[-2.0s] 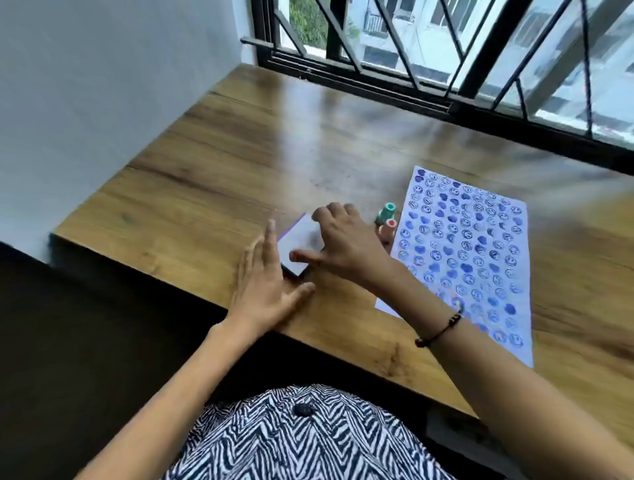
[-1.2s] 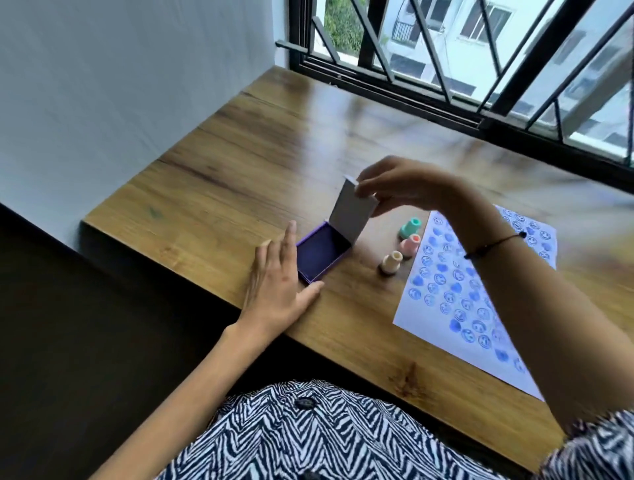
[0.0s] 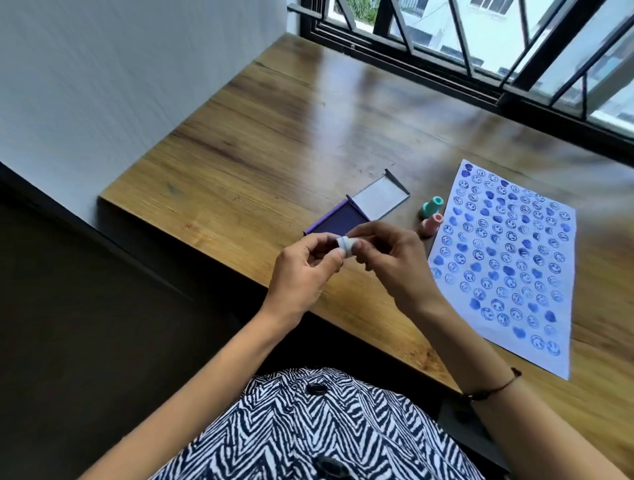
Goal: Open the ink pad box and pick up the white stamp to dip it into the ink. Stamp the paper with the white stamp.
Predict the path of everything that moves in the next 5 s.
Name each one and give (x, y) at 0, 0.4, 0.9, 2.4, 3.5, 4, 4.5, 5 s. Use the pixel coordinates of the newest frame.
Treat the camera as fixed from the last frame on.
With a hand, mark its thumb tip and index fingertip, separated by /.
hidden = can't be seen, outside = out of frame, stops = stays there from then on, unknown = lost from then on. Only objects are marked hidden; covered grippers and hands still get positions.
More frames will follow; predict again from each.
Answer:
white stamp: (349, 245) (360, 198) (344, 221) (323, 233) (429, 286) (424, 285) (488, 277) (455, 286)
white stamp cap: (341, 246) (318, 222) (310, 228) (298, 227) (421, 305) (421, 302) (420, 295) (434, 279)
left hand: (343, 250)/(344, 240) (320, 225)/(324, 224) (311, 228)/(312, 224) (302, 225)/(302, 223) (420, 307)/(414, 291) (421, 301)/(412, 290) (423, 298)/(416, 287) (432, 283)/(443, 273)
right hand: (353, 243)/(345, 238) (365, 189)/(355, 188) (350, 216)/(342, 211) (327, 230)/(319, 229) (438, 281)/(437, 272) (431, 280)/(436, 275) (480, 274)/(482, 267) (452, 285)/(459, 276)

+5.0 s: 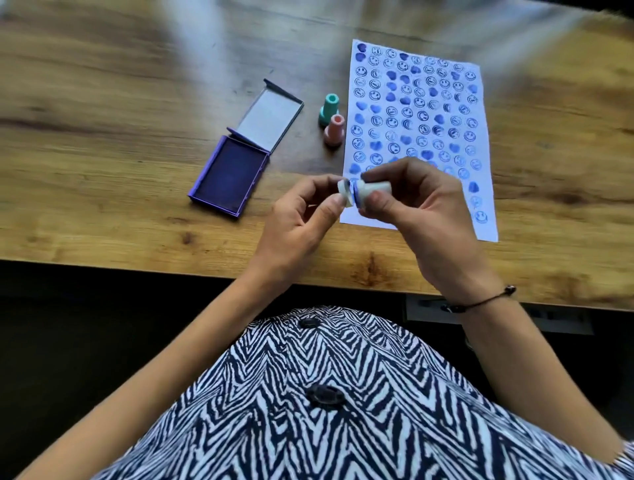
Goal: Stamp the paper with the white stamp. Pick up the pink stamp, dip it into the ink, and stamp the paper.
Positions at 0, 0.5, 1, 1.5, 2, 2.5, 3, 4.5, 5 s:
white stamp: (371, 191) (324, 187) (314, 189) stops
pink stamp: (335, 131) (335, 131) (335, 138) (240, 171) (225, 163) hidden hidden (372, 201) (370, 199)
white stamp cap: (345, 192) (311, 187) hidden hidden hidden hidden hidden hidden hidden
pink stamp cap: hidden hidden hidden (227, 177) (189, 191) (195, 200) (191, 201) (365, 230) (366, 229)
left hand: (344, 197)/(352, 182) (307, 192)/(309, 167) (263, 182)/(264, 157) (229, 183)/(229, 167) (190, 191)/(194, 186) (195, 198)/(200, 195) (193, 197)/(200, 199) (373, 227)/(357, 223) (372, 228)/(357, 223)
right hand: (362, 192)/(365, 179) (316, 184)/(317, 178) (336, 126)/(329, 120) (236, 168)/(231, 160) (232, 152)/(220, 151) (247, 150)/(234, 145) (228, 178)/(216, 170) (379, 191)/(375, 185) (376, 189)/(374, 186)

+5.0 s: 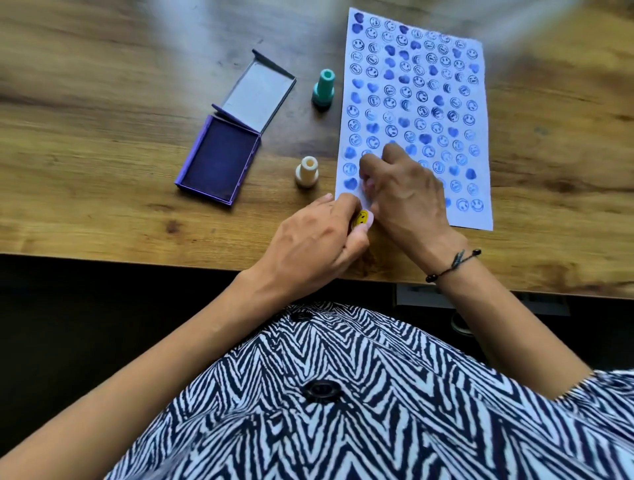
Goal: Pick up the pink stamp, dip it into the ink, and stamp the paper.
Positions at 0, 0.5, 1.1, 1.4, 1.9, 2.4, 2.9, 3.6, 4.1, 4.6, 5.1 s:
pink stamp: (366, 186) (410, 211) (202, 157) (180, 182) (167, 183) hidden hidden (406, 187) (396, 190) (388, 194) (387, 193)
pink stamp cap: (363, 219) (361, 209) (210, 209) (147, 214) (132, 220) (140, 207) (167, 202) (388, 221) (380, 220) stops
left hand: (370, 218)/(354, 212) (372, 207)/(360, 196) (203, 205)/(223, 217) (144, 211)/(156, 213) (131, 218)/(148, 218) (137, 203)/(154, 205) (159, 197)/(179, 197) (397, 220)/(379, 213) (393, 216)/(376, 206) (391, 216)/(373, 210) (391, 215)/(372, 210)
right hand: (372, 175)/(370, 172) (397, 203)/(398, 199) (230, 133)/(219, 138) (203, 155)/(198, 162) (197, 169)/(191, 169) (197, 167)/(186, 170) (213, 146)/(197, 147) (392, 186)/(391, 177) (398, 185)/(390, 180) (391, 191)/(389, 189) (394, 192)/(391, 191)

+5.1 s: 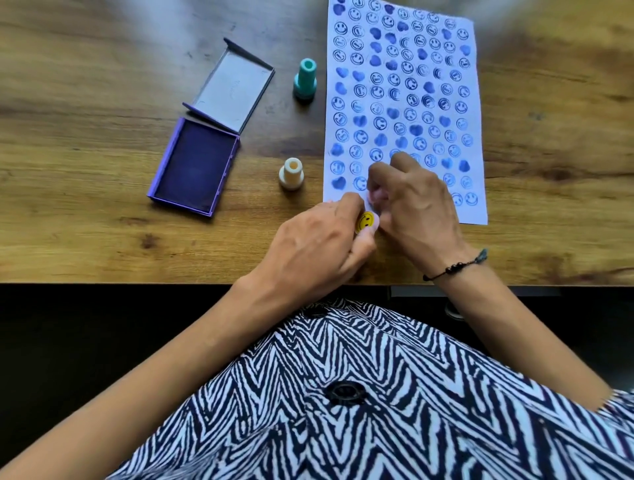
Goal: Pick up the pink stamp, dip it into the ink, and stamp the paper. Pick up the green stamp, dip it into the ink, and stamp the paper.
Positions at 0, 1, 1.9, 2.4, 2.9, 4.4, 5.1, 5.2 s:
pink stamp: (376, 197) (396, 225) (388, 235) (308, 149) stops
green stamp: (305, 79) (305, 79) (305, 79) (305, 79) (275, 79) (171, 192) (180, 164) (212, 166)
green stamp cap: hidden hidden hidden hidden hidden (132, 217) (183, 222) (190, 222)
left hand: (381, 220)/(361, 213) (369, 219)/(371, 211) (370, 238)/(378, 234) (238, 165)/(252, 155) (202, 183)/(201, 164) (130, 212)/(133, 203) (180, 217)/(182, 209) (185, 216)/(190, 210)
right hand: (385, 191)/(381, 189) (381, 221)/(387, 214) (367, 233)/(377, 227) (312, 135)/(303, 130) (270, 83)/(259, 69) (159, 194)/(158, 181) (195, 158)/(176, 157) (188, 168)/(173, 160)

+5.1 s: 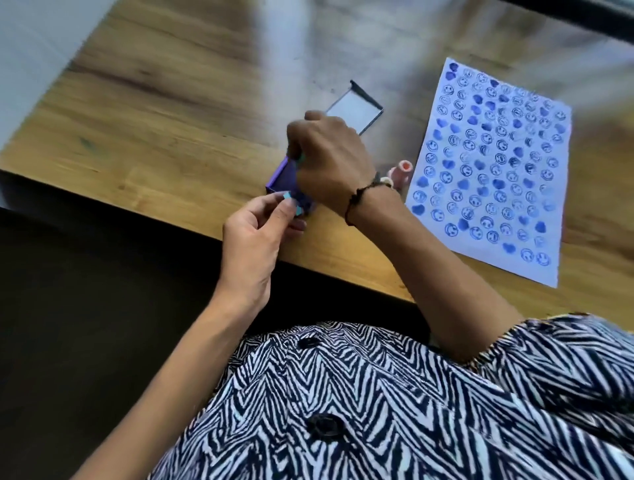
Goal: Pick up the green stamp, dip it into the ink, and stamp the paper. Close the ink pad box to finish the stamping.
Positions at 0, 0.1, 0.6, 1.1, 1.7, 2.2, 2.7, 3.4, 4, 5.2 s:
purple ink pad box with hinged lid: (345, 117) (345, 117) (345, 117) (345, 117) (345, 117) (345, 117) (345, 117) (345, 117) (329, 169) (300, 170)
green stamp: (298, 161) (321, 169) (441, 208) (423, 222) (419, 222) (418, 223) (523, 229) (450, 222) (414, 129) (408, 137)
green stamp cap: (292, 203) (297, 204) (410, 248) (408, 255) (403, 251) (403, 246) (405, 244) (419, 223) hidden hidden
left hand: (291, 199)/(296, 192) (294, 199)/(301, 195) (406, 255)/(408, 230) (412, 259)/(401, 232) (409, 254)/(401, 231) (417, 250)/(398, 237) (413, 247)/(407, 227) (419, 233)/(434, 220) (376, 107)/(362, 80) (251, 147)/(256, 101)
right hand: (312, 159)/(297, 155) (304, 165)/(293, 158) (434, 208)/(432, 197) (424, 217)/(425, 209) (425, 228)/(419, 215) (419, 225)/(416, 214) (500, 222)/(516, 214) (424, 227)/(438, 218) (418, 129)/(405, 124) (300, 200)/(317, 142)

